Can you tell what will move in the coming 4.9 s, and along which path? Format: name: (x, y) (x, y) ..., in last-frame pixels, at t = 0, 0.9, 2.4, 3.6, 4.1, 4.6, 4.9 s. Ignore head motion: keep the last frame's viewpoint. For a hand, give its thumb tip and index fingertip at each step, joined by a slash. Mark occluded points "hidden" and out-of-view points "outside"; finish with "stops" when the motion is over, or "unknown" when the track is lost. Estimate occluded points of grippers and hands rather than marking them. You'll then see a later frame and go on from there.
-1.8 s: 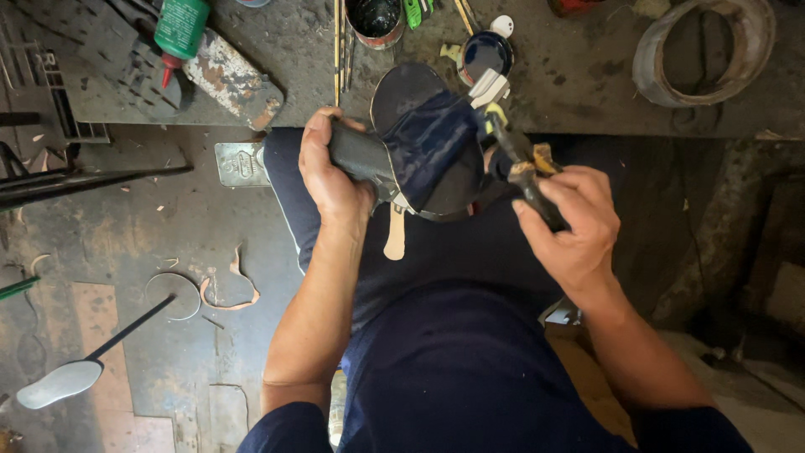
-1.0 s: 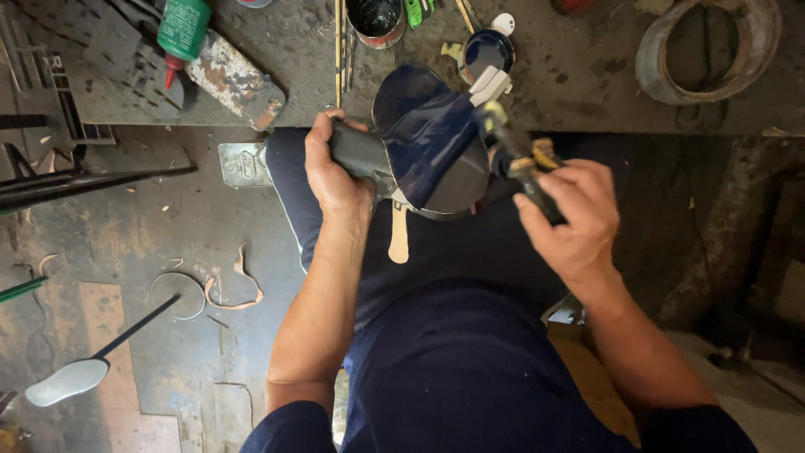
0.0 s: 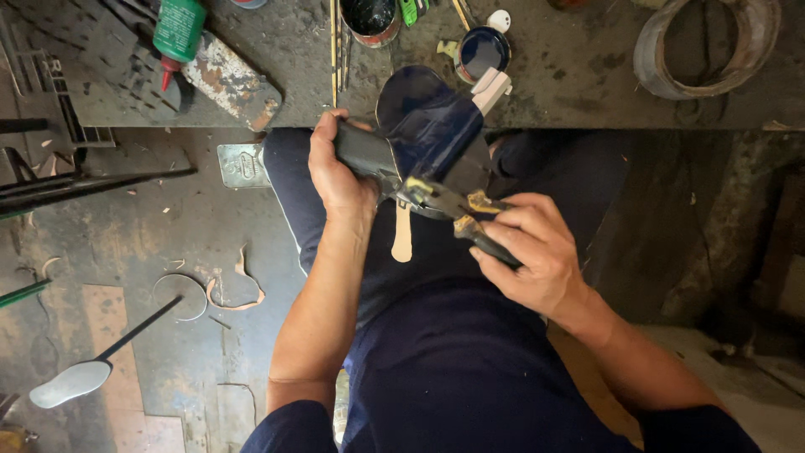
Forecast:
black and yellow pliers gripping a sponge: (469, 213) (496, 193) (492, 215) (511, 190) (499, 224) (532, 175) (526, 196)
right hand: (472, 241)/(479, 230) (495, 222)/(508, 211) (504, 238)/(508, 232) (517, 219)/(526, 210) (510, 249)/(510, 242) (535, 208)/(545, 195) (533, 232)/(541, 211)

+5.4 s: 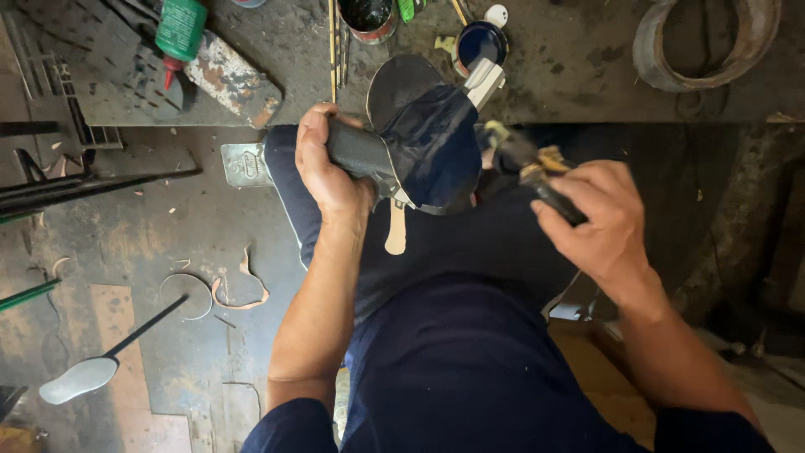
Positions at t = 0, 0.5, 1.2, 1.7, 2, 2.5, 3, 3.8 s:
leather holster fitted on a pistol form: (420, 132) (415, 128) (418, 130) (424, 131) (426, 135) (431, 137) (436, 146) (439, 157)
black and yellow pliers gripping a sponge: (537, 167) (517, 201) (536, 167) (485, 218) (524, 176) (531, 164) (513, 175) (497, 161)
left hand: (317, 120)/(331, 113) (312, 117)/(326, 110) (311, 118)/(326, 111) (322, 119)/(336, 112) (322, 121)/(336, 114) (338, 128)/(348, 112) (363, 144)/(369, 123) (373, 150)/(378, 127)
right hand: (539, 200)/(552, 186) (522, 235)/(529, 219) (538, 198)/(548, 186) (491, 248)/(496, 236) (524, 209)/(536, 196) (529, 199)/(543, 187) (515, 208)/(528, 195) (494, 194)/(509, 180)

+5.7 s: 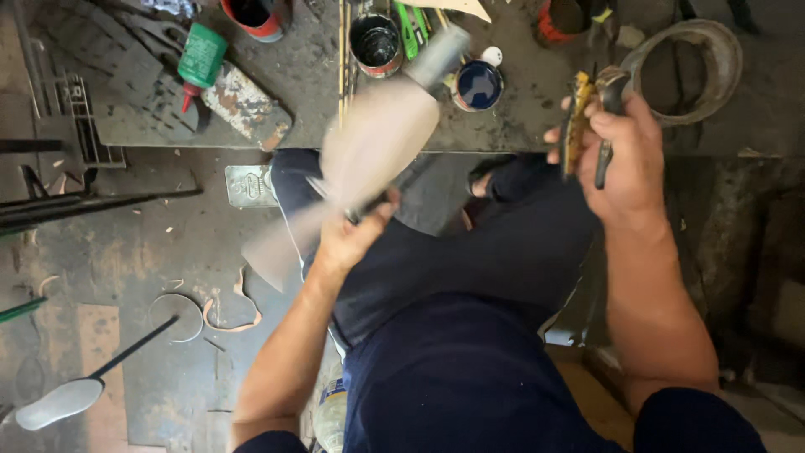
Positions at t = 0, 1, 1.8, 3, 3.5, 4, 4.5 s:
leather holster fitted on a pistol form: (375, 145) (397, 164) (409, 165) stops
black and yellow pliers gripping a sponge: (594, 101) (515, 109) (489, 147) (419, 176) (448, 148) (489, 135) (510, 115)
left hand: (368, 185)/(374, 179) (385, 221)/(386, 221) (397, 219)/(395, 219) stops
right hand: (603, 118)/(596, 90) (517, 140)/(526, 119) (486, 180)/(501, 162) (425, 199)/(428, 185) (442, 179)/(452, 162) (479, 164)/(492, 150) (508, 149)/(520, 127)

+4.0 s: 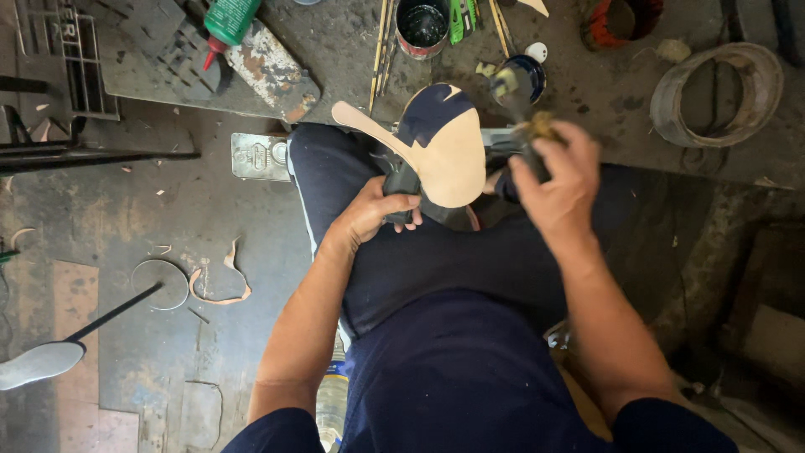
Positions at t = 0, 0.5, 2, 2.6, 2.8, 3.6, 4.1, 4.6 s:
black and yellow pliers gripping a sponge: (531, 130) (549, 111) (491, 153) (492, 131) (493, 137) (490, 130) (461, 156) (545, 109)
right hand: (515, 158)/(533, 146) (542, 146)/(559, 125) (486, 184)/(499, 166) (486, 162)/(498, 148) (485, 173)/(500, 155) (482, 164)/(494, 148) (463, 187)/(470, 170) (537, 145)/(555, 124)

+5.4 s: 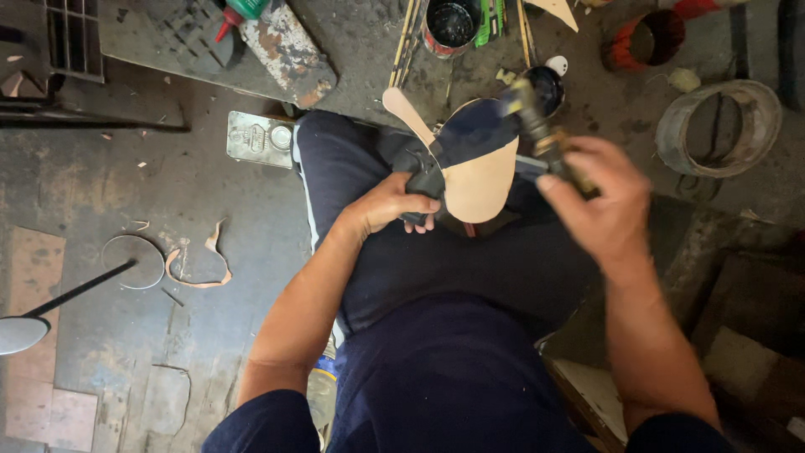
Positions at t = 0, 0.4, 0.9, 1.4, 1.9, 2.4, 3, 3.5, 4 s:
leather holster fitted on a pistol form: (473, 160) (470, 141) (469, 157) (467, 152) (468, 160) (465, 162) (453, 172) stops
black and yellow pliers gripping a sponge: (547, 143) (447, 146) (485, 180) (465, 170) (481, 169) (494, 162) (445, 136) stops
right hand: (543, 178)/(555, 158) (446, 178)/(456, 162) (479, 211)/(495, 192) (462, 201)/(474, 181) (478, 200)/(491, 182) (489, 194)/(503, 176) (441, 168)/(455, 150) stops

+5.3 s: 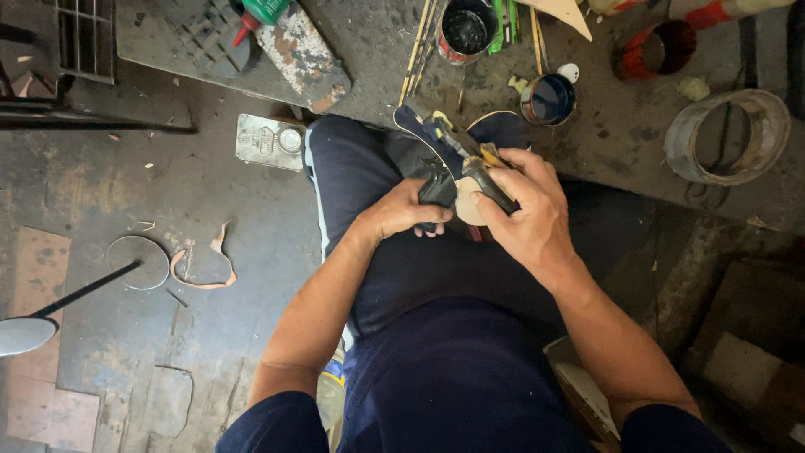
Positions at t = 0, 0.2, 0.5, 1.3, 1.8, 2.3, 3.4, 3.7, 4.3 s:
leather holster fitted on a pistol form: (470, 170) (469, 170) (469, 170) (470, 172) (469, 173) (460, 167) (481, 160) (478, 155) (473, 153)
black and yellow pliers gripping a sponge: (478, 161) (476, 154) (479, 162) (477, 164) (473, 156) (466, 144) (488, 181) (582, 157) (578, 134)
right hand: (475, 191)/(488, 172) (472, 187)/(485, 169) (473, 193)/(487, 174) (470, 195)/(483, 175) (465, 188)/(479, 168) (459, 177)/(470, 157) (480, 211)/(494, 193) (565, 187)/(588, 173) (566, 162)/(586, 145)

